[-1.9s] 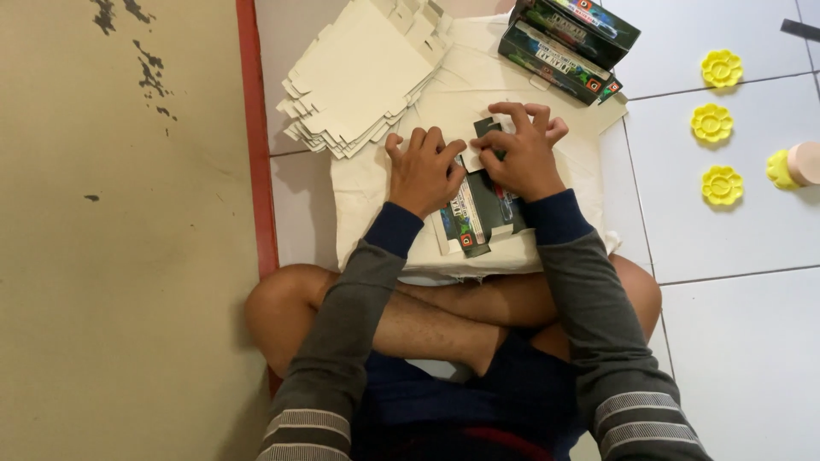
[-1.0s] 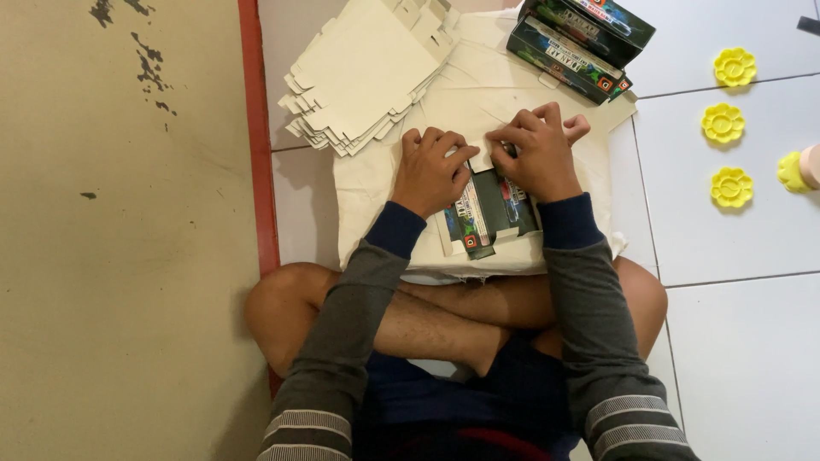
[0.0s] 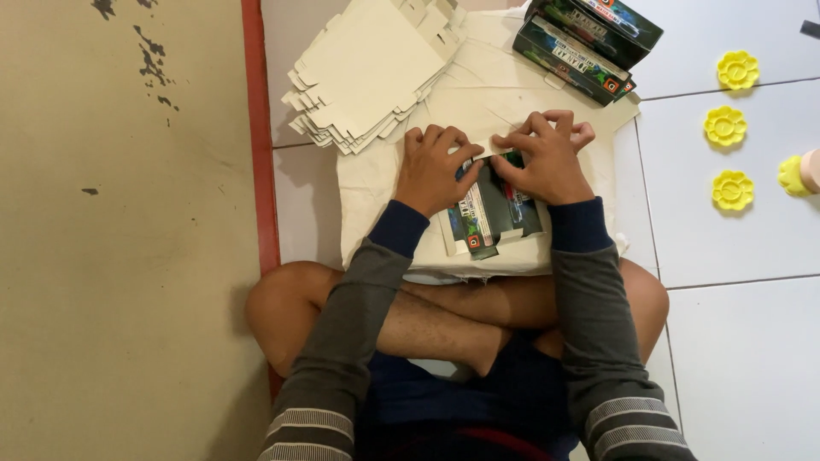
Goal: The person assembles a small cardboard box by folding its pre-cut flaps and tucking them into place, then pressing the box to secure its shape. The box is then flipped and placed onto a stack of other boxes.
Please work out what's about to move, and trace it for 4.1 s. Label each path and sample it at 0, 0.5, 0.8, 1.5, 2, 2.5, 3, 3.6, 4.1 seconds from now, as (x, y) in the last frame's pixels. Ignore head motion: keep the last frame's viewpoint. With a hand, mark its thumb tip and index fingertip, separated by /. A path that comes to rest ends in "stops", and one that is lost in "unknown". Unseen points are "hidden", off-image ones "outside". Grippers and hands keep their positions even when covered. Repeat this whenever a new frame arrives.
dark green printed cardboard box blank: (489, 197) (488, 196) (485, 193) (486, 194) (483, 191) (489, 173) (500, 190) (495, 194) (492, 193)
left hand: (478, 160)/(476, 153) (476, 161)/(476, 152) (471, 151)/(474, 142) (473, 144)/(472, 143) (467, 140)/(466, 137) (425, 121)/(424, 129) (454, 156)/(449, 116) (440, 154)/(453, 147) (440, 156)/(453, 152)
right hand: (493, 157)/(504, 149) (487, 165)/(492, 150) (490, 144)/(485, 142) (488, 141)/(486, 134) (483, 144)/(489, 124) (508, 161)/(512, 132) (509, 161)/(497, 149) (504, 167)/(492, 160) (512, 164)/(504, 136)

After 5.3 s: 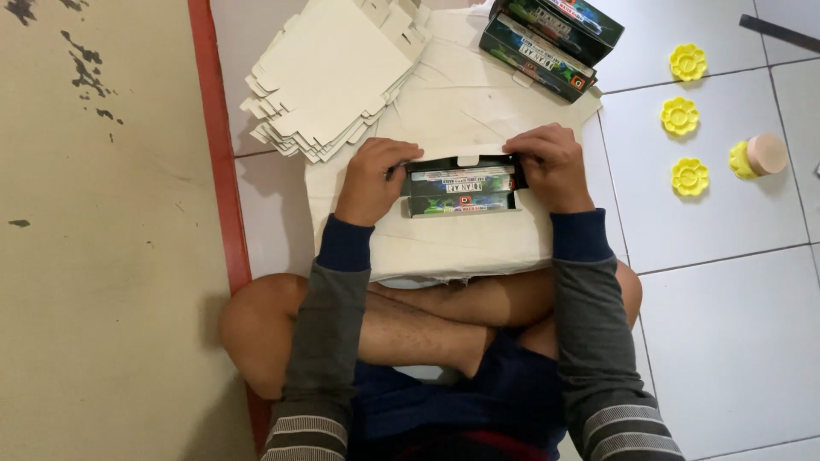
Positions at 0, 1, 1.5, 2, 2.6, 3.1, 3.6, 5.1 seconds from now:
left hand: (401, 163)/(421, 153) (431, 180)/(432, 171) (467, 203)/(456, 173) (464, 203)/(465, 164) (467, 194)/(464, 156) (418, 180)/(425, 159) (404, 171)/(405, 159) (399, 204)/(415, 180)
right hand: (524, 149)/(505, 149) (488, 192)/(493, 164) (468, 202)/(468, 170) (468, 195)/(469, 163) (474, 182)/(473, 154) (490, 177)/(492, 153) (494, 169)/(514, 129) (510, 191)/(489, 176)

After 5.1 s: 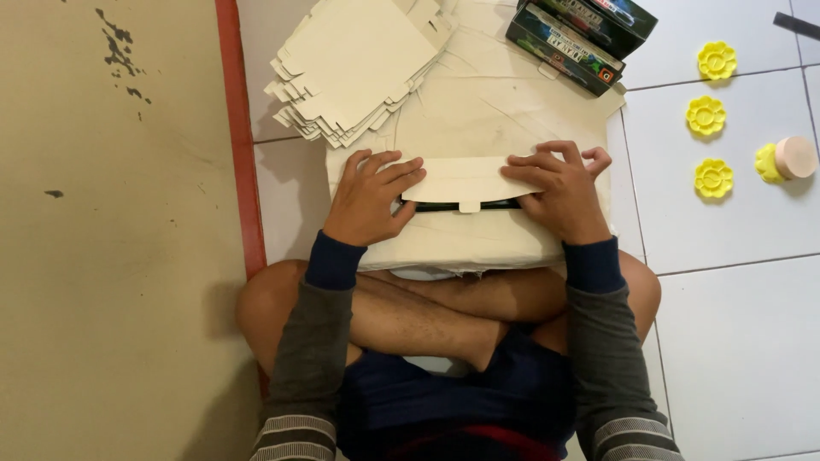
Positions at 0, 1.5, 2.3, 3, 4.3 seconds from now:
left hand: (409, 198)/(426, 173) (458, 205)/(457, 169) (458, 206)/(459, 165) (455, 200)/(462, 164) (458, 196)/(462, 176)
right hand: (523, 187)/(503, 171) (463, 195)/(460, 165) (461, 197)/(465, 163) (461, 194)/(465, 165) (468, 191)/(465, 176)

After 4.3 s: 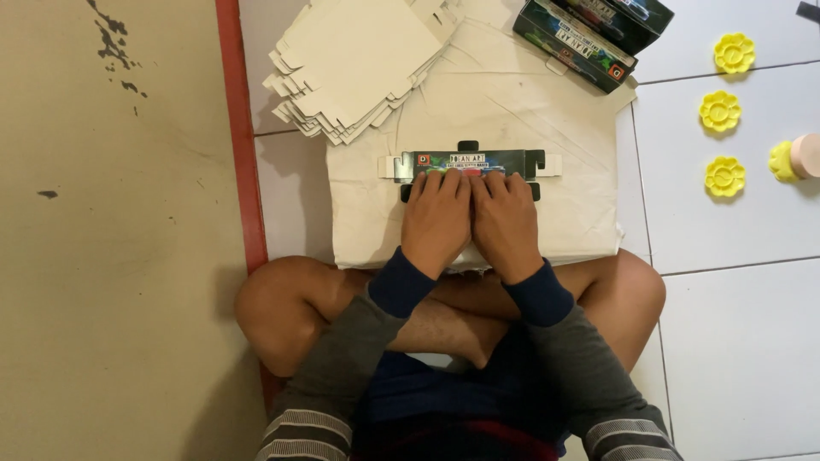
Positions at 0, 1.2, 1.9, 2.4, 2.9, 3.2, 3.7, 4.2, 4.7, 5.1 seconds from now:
left hand: (463, 197)/(467, 176) (465, 191)/(464, 183) (465, 198)/(459, 184) (466, 194)/(463, 182) (462, 192)/(463, 181) (464, 191)/(465, 180) (454, 201)/(458, 175) (448, 200)/(450, 174) stops

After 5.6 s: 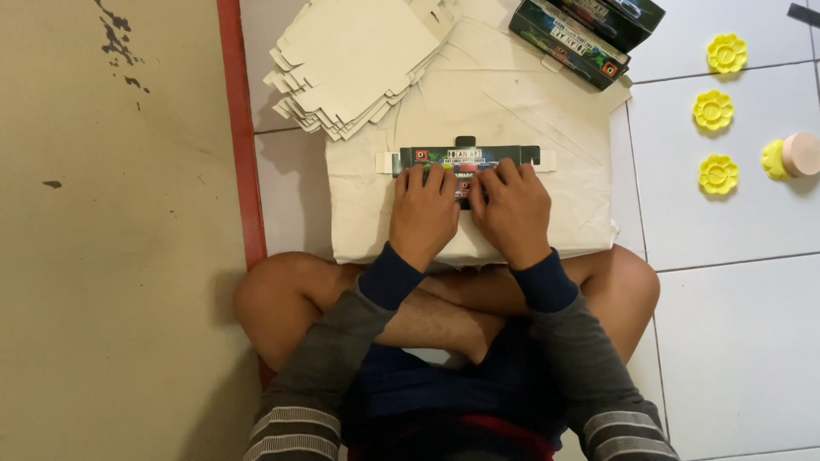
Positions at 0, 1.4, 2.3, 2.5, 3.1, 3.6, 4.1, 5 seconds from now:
dark green printed cardboard box blank: (466, 175) (466, 175) (467, 175) (466, 167) (445, 156) (458, 154) (447, 159) (457, 157)
left hand: (453, 198)/(450, 171) (456, 199)/(462, 175) (441, 180)/(457, 159) (438, 176)/(439, 152) (445, 186)/(436, 181) (426, 175)/(448, 169) (440, 175)/(430, 188) (434, 180)/(405, 149)
right hand: (475, 180)/(483, 181) (467, 187)/(472, 173) (486, 179)/(497, 144) (500, 178)/(516, 147) (460, 192)/(481, 169) (458, 192)/(472, 178) (470, 200)/(488, 165) (472, 198)/(468, 191)

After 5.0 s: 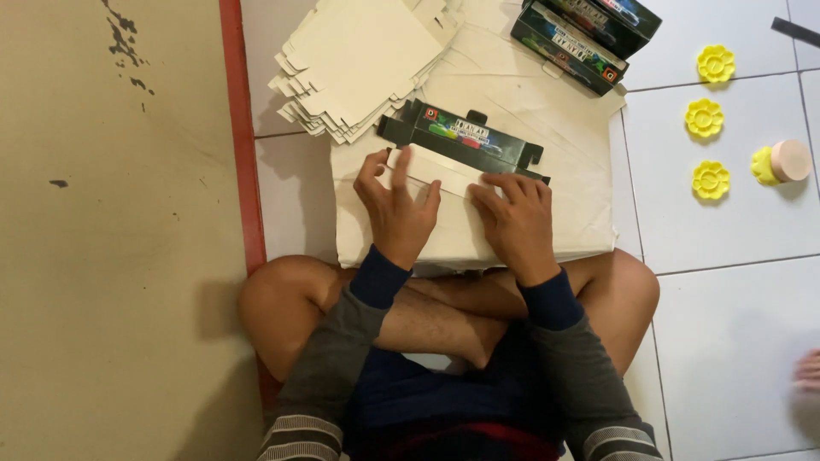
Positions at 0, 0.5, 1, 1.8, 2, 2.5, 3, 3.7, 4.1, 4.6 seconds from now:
dark green printed cardboard box blank: (461, 156) (465, 158) (458, 161) (459, 162) (459, 162) (457, 161) (459, 156) (465, 175) stops
left hand: (437, 179)/(411, 147) (465, 217)/(464, 197) (463, 219)/(464, 196) (463, 210)/(463, 198) (457, 210)/(453, 203) (436, 210)/(446, 203) (421, 194)/(420, 176) (424, 179)/(407, 142) (424, 176)/(423, 155) (452, 192)/(445, 180)
right hand: (475, 198)/(471, 191) (478, 207)/(473, 194) (469, 213)/(470, 195) (471, 210)/(473, 195) (475, 210)/(479, 196) (484, 203)/(495, 179) (509, 203)/(514, 197) (507, 182)/(528, 155) (500, 175)/(513, 150) (475, 188)/(485, 176)

